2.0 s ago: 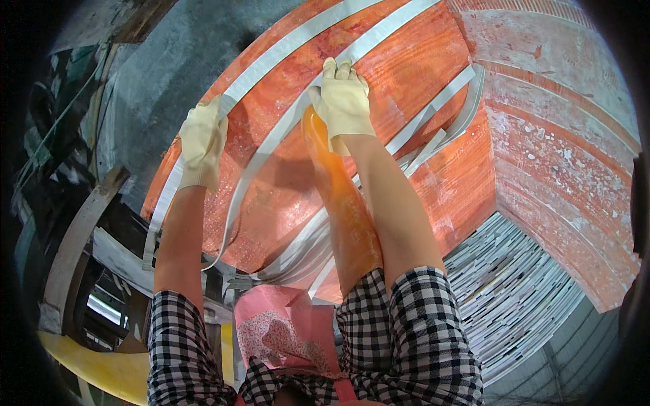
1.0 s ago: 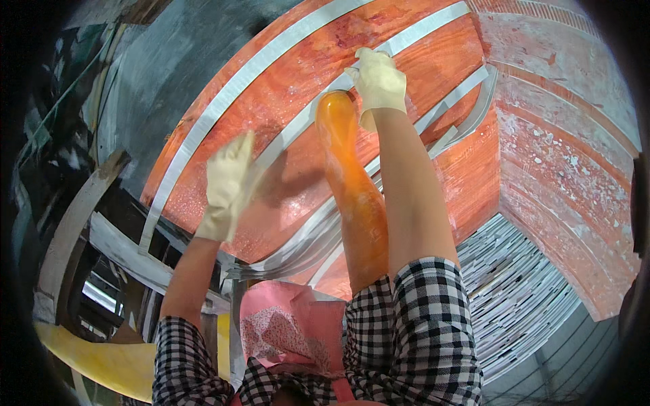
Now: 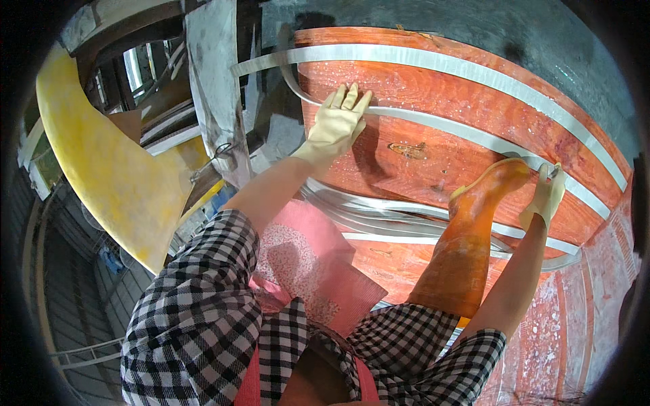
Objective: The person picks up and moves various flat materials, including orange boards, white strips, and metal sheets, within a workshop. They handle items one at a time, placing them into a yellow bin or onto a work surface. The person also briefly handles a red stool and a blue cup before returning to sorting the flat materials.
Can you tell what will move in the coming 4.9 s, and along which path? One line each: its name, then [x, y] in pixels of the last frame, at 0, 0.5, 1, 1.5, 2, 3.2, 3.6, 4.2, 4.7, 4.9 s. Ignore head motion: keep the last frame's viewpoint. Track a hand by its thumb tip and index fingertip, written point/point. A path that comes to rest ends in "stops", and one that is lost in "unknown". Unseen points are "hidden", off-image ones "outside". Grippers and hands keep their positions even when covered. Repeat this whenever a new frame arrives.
long white strip: [447, 125] [485, 137] [484, 135] [488, 132] [494, 129] [490, 118] [472, 117] stops
left hand: [359, 120]/[367, 93] [353, 109]/[351, 103] [356, 106]/[358, 85] [424, 55]/[426, 38] [414, 50]/[406, 35] [395, 96]/[405, 84] [329, 152]/[339, 141] [101, 240]/[111, 238] [101, 253]/[110, 245] [120, 262]/[128, 252]
right hand: [546, 163]/[553, 163] [543, 164]/[560, 163] [548, 167]/[562, 167] [535, 145]/[552, 142] [535, 138]/[550, 138] [541, 135]/[554, 132] [500, 267]/[508, 252] [417, 323]/[427, 321] [313, 339]/[309, 332] [301, 329]/[292, 322]

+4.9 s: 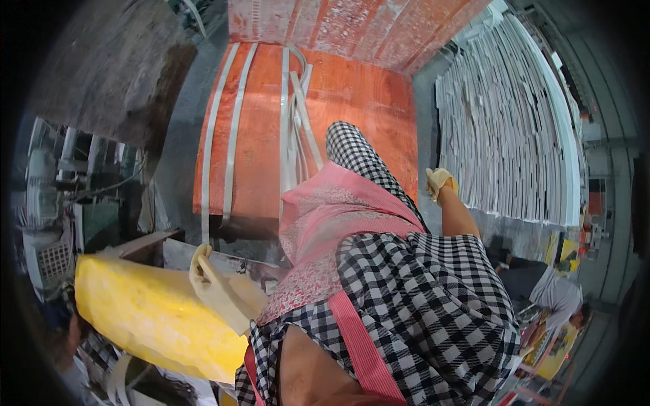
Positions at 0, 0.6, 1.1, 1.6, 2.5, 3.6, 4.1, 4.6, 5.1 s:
left hand: [199, 256]/[204, 249] [353, 123]/[351, 122] [381, 169]/[379, 168] [370, 251]/[369, 252] [394, 294]/[390, 293] [390, 351]/[386, 344] outside outside outside
right hand: [426, 167]/[426, 182] [439, 136]/[439, 149] [462, 229]/[461, 241] [438, 175]/[437, 175] [425, 200]/[422, 204] [361, 242]/[371, 242] outside/[337, 402] outside/[328, 405] outside

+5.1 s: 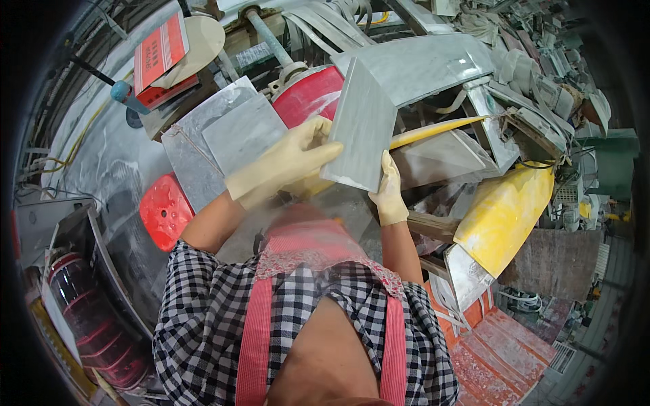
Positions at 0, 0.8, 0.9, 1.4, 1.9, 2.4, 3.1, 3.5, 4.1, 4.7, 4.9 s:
square grey marble tile: [361, 127] [415, 155] [420, 157] [420, 161] [383, 156] [306, 150] [255, 159] [248, 149] [246, 131] [411, 131] [466, 175]
square grey marble tile: [244, 136] [244, 136] [244, 136] [244, 136] [244, 136] [240, 131] [252, 116] [255, 140] [257, 128] [420, 135] [473, 180]
left hand: [340, 147]/[338, 138] [347, 148]/[358, 144] [350, 150]/[363, 146] [352, 155]/[360, 155] [323, 151]/[326, 148] [225, 123]/[217, 109] [217, 125]/[214, 124] [217, 123]/[215, 125] [218, 126]/[222, 128] [357, 122]/[353, 104] [422, 154]/[417, 141]
right hand: [387, 150]/[370, 143] [437, 196]/[438, 160] [440, 198]/[441, 162] [445, 189]/[437, 162] [411, 173]/[406, 156] [329, 175]/[329, 158] [265, 191]/[263, 182] [258, 172]/[258, 176] [251, 140]/[252, 137] [423, 151]/[414, 136] [478, 192]/[467, 175]

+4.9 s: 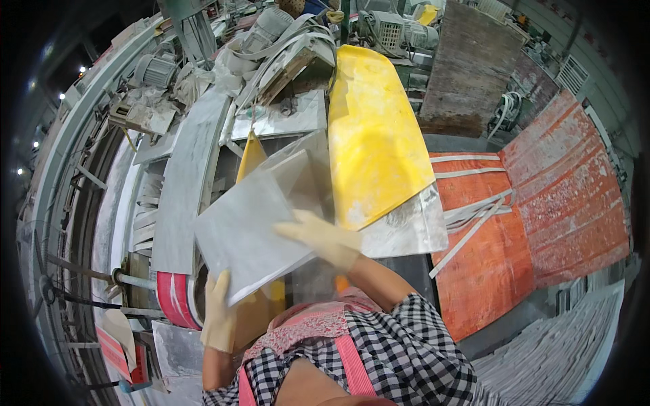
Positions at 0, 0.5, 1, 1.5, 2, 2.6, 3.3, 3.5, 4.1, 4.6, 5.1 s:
square grey marble tile: [254, 236] [368, 167] [379, 146] [354, 125] [354, 111] [367, 70] [359, 74] stops
square grey marble tile: [257, 235] [368, 171] [382, 161] [358, 140] [357, 122] [368, 73] [359, 76] stops
left hand: [225, 270]/[225, 256] [343, 190]/[346, 182] [362, 168]/[369, 168] [339, 148]/[351, 153] [336, 130]/[345, 133] [359, 83]/[362, 84] [347, 83]/[346, 84] [351, 79]/[348, 76] [348, 74]/[344, 77] [360, 85]/[348, 69] [353, 89]/[346, 79]
right hand: [274, 231]/[265, 224] [399, 188]/[391, 182] [409, 196]/[411, 187] [383, 181]/[393, 168] [399, 152]/[405, 141] [392, 159]/[401, 147] stops

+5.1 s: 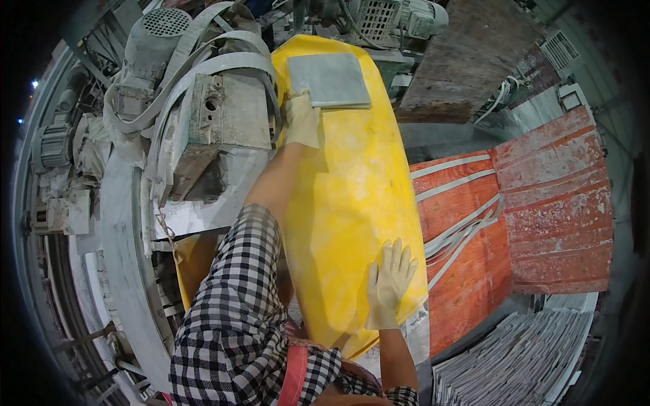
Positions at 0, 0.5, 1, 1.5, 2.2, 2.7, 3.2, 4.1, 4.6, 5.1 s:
left hand: [316, 110]/[303, 93] [369, 115]/[373, 101] [364, 108]/[365, 104] [385, 170]/[396, 151] [245, 344]/[247, 337] [162, 323]/[143, 317] [161, 331]/[147, 325] stops
right hand: [376, 265]/[390, 245] [377, 266]/[390, 246] [375, 267]/[389, 249] [375, 265]/[390, 245] [374, 252]/[385, 232] [325, 263]/[326, 243] [330, 269]/[329, 249] [329, 271]/[329, 254] stops

